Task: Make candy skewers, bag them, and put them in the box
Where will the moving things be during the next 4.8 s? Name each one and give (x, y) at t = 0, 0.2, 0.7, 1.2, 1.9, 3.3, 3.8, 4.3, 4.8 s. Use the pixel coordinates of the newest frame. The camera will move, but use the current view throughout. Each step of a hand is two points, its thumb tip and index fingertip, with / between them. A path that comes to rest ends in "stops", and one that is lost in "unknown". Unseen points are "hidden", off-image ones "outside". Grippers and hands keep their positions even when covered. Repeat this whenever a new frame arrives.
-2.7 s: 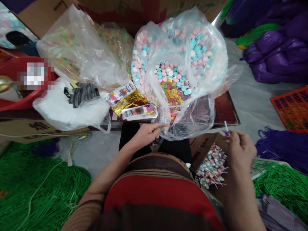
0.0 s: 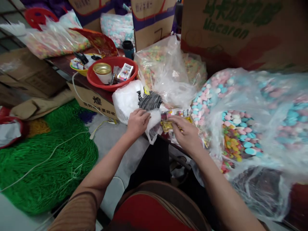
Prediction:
grey knit glove: (150, 101) (149, 101) (146, 103) (136, 73) (139, 87) stops
left hand: (149, 116)/(150, 115) (149, 116)/(151, 115) (150, 118)/(149, 112) (147, 116)/(150, 111) (141, 103)/(144, 100) (136, 91)/(138, 91) (138, 85)/(140, 86) (141, 89)/(143, 89) (142, 89)/(144, 90)
right hand: (173, 122)/(166, 120) (154, 107)/(150, 101) (154, 101)/(151, 101) (141, 77)/(140, 69) (157, 105)/(152, 106) (168, 101)/(165, 96) (149, 108)/(143, 104) (151, 113)/(147, 113) (150, 120)/(144, 116)

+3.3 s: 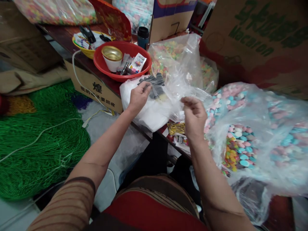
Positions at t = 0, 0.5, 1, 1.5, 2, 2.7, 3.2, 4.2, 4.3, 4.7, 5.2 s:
white plastic bag of sticks: (147, 106) (143, 105) (143, 105) (143, 105) (142, 101) (144, 101) (142, 101) (144, 101) (144, 102) (150, 104) (150, 105)
bundle of white sticks: hidden hidden hidden hidden hidden hidden (153, 115) (212, 98) (225, 101) (228, 133) (273, 190)
left hand: (149, 86)/(151, 87) (153, 80)/(154, 82) (153, 85)/(155, 86) (154, 85)/(156, 86) (157, 112)/(156, 114) (151, 123)/(145, 127) (145, 121)/(145, 123) (159, 118)/(161, 116) (159, 118)/(161, 116) (166, 118)/(169, 110) (167, 119)/(166, 119)
right hand: (185, 105)/(183, 98) (160, 108)/(152, 102) (160, 113)/(155, 111) (158, 120)/(152, 114) (163, 119)/(155, 114) (153, 117)/(150, 115) (155, 113)/(155, 112) (189, 93)/(189, 85) (211, 91)/(203, 88) (244, 124)/(248, 127) (296, 185)/(286, 180)

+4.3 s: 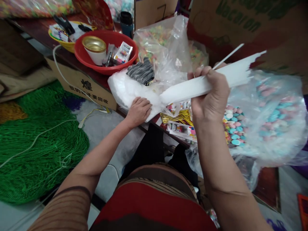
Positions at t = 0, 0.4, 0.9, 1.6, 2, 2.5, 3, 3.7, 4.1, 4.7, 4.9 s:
white plastic bag of sticks: (133, 93) (137, 93) (136, 94) (140, 95) stops
bundle of white sticks: (209, 81) (219, 115) (273, 168) (278, 179) (286, 175) (269, 165) (267, 171) (272, 186) (273, 185) (232, 164) (234, 174)
left hand: (151, 108)/(153, 107) (156, 107)/(159, 98) (158, 108)/(158, 109) (227, 181)/(220, 171) (237, 181)/(230, 161) (225, 157)/(224, 146) (223, 173)/(227, 155) (218, 169)/(232, 155) (220, 170)/(221, 160) (208, 151)/(207, 147) (215, 149)/(212, 149)
right hand: (195, 73)/(188, 70) (230, 103)/(235, 106) (275, 151)/(268, 149) (275, 173)/(265, 161) (287, 167)/(277, 157) (245, 148)/(247, 151) (254, 158)/(250, 156) (265, 176)/(259, 172) (271, 177)/(262, 173) outside (283, 187)/(259, 158)

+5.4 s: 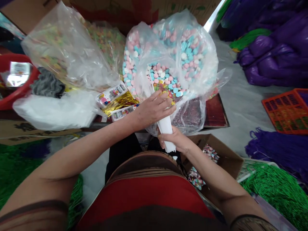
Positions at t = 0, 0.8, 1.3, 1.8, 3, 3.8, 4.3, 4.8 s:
bundle of white sticks: (165, 127) (167, 126) (191, 118) (187, 103) (181, 104) stops
single white stick: (152, 82) (164, 82) (130, 69) (147, 107) (164, 110) (163, 112) (165, 124) (182, 130)
left hand: (165, 109)/(174, 107) (161, 93)/(165, 93) (142, 72)/(142, 74) (151, 101)/(150, 98) (160, 117)/(163, 119) (151, 111)/(154, 110) (155, 113)/(156, 115) (164, 115)/(169, 111)
right hand: (156, 137)/(158, 132) (155, 136)/(158, 134) (176, 123)/(179, 123) (183, 109)/(185, 103) (163, 106)/(164, 104) (182, 111)/(187, 112) (175, 130)/(173, 129) (180, 124)/(178, 118)

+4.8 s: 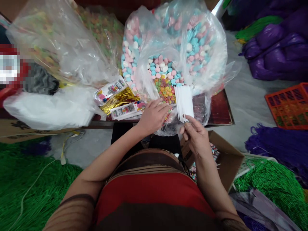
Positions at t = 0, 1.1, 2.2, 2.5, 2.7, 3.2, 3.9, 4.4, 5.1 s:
single white stick: (185, 128) (183, 134) (185, 130) (183, 101) (181, 101) (177, 105) (174, 108) (166, 119) (169, 126)
pink marshmallow: hidden hidden (154, 72) (168, 89) (169, 97) (164, 104) (162, 103) (158, 102) (160, 106)
left hand: (166, 113)/(172, 109) (153, 76)/(153, 77) (156, 74)/(156, 72) (171, 86)/(166, 89) (172, 93)/(168, 97) (164, 94)/(163, 102) (166, 104)/(165, 100) (160, 99)/(158, 98) (162, 108)/(162, 103)
right hand: (183, 123)/(181, 116) (179, 123)/(175, 119) (184, 119)/(180, 115) (177, 97)/(172, 93) (170, 95)/(167, 94) (166, 102)/(166, 102) (162, 104)/(163, 104) (165, 121)/(159, 113) (164, 118)/(159, 115)

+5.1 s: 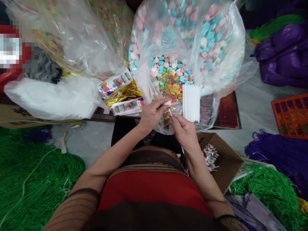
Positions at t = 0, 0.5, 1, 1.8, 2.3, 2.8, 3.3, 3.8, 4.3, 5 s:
single white stick: (174, 125) (173, 121) (193, 107) (191, 109) (182, 109) (175, 108) (179, 107) (174, 112) (173, 113) (172, 115)
pink marshmallow: (167, 103) (165, 102) (193, 106) (191, 108) (182, 108) (175, 106) (179, 105) (174, 112) (173, 112) (172, 114)
green gummy ring: hidden hidden hidden hidden hidden (167, 88) (179, 99) (173, 107) (173, 108) (172, 109)
left hand: (169, 106)/(170, 101) (167, 104)/(169, 101) (170, 89)/(175, 86) (164, 88)/(168, 86) (159, 88)/(162, 88) (166, 92)/(166, 92) (173, 96)/(171, 96) (172, 90)/(169, 91) (170, 89)/(163, 94) (174, 93)/(169, 95)
right hand: (171, 117)/(164, 113) (170, 117)/(164, 121) (192, 109)/(184, 113) (191, 111)/(183, 116) (183, 111)/(175, 116) (174, 110)/(169, 115) (180, 108)/(173, 114) (175, 114)/(169, 119) (174, 115)/(167, 121) (174, 116)/(168, 122)

